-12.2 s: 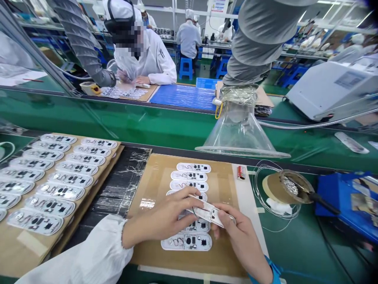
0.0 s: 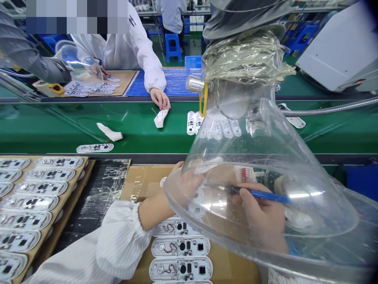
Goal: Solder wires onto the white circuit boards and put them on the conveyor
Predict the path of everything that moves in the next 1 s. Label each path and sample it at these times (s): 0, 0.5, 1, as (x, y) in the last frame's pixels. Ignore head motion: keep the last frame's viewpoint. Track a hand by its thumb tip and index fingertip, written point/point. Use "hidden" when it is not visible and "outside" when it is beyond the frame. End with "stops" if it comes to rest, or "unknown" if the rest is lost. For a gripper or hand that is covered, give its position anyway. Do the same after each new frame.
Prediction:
right hand: (241, 187)/(241, 186) (244, 186)/(244, 185) (254, 187)/(252, 186)

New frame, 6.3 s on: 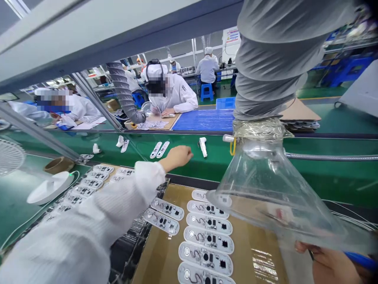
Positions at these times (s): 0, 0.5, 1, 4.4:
white plastic housing: (203, 146) (195, 149) (197, 190) (234, 188)
blue soldering iron: hidden hidden (323, 241) (292, 220)
left hand: (192, 157)/(188, 157) (193, 144)/(190, 140) (183, 171)/(182, 177) (226, 197)/(231, 196)

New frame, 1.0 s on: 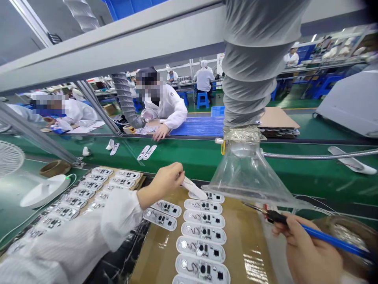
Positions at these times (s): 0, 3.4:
white plastic housing: (194, 188) (227, 187)
blue soldering iron: (298, 227) (274, 212)
left hand: (181, 171)/(180, 177) (219, 195)/(225, 194)
right hand: (283, 216)/(278, 215) (257, 204)/(258, 206)

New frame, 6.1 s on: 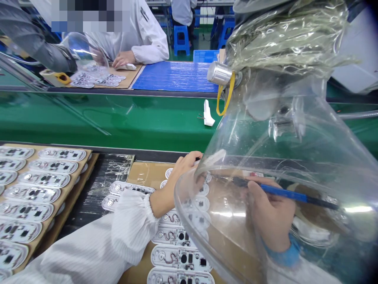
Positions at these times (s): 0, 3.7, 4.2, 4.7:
left hand: (201, 172)/(207, 172) (203, 172)/(205, 177) stops

